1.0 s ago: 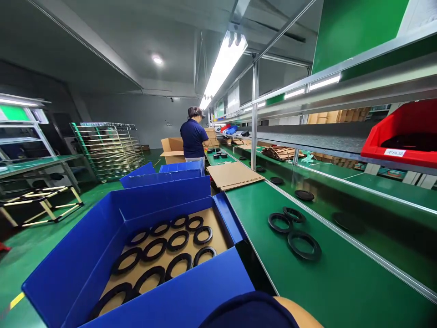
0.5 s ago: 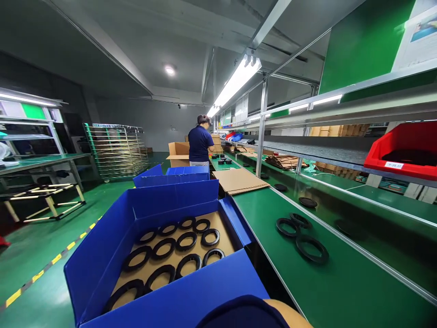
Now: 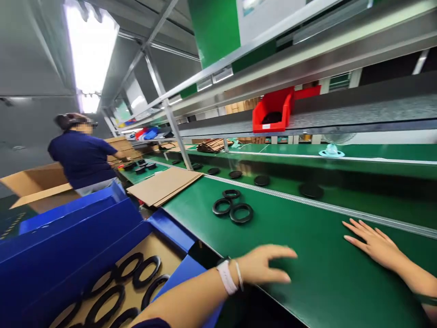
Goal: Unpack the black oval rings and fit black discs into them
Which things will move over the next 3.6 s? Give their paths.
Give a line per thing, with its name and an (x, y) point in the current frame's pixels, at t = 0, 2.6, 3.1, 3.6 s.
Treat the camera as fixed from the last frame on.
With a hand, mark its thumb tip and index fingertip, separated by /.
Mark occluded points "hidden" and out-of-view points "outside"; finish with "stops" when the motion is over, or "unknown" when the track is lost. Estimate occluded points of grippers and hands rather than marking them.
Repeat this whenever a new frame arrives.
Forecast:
bunch of black oval rings: hidden (143, 288) (133, 287) (209, 218)

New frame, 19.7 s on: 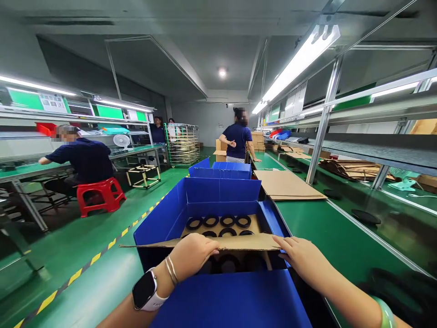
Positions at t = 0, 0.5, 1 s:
brown cardboard divider sheet: (215, 242) (209, 241) (212, 261)
left hand: (217, 251)/(219, 250) (221, 246)/(221, 241) (220, 261)/(214, 264)
right hand: (285, 250)/(274, 238) (305, 253)/(294, 257) unknown

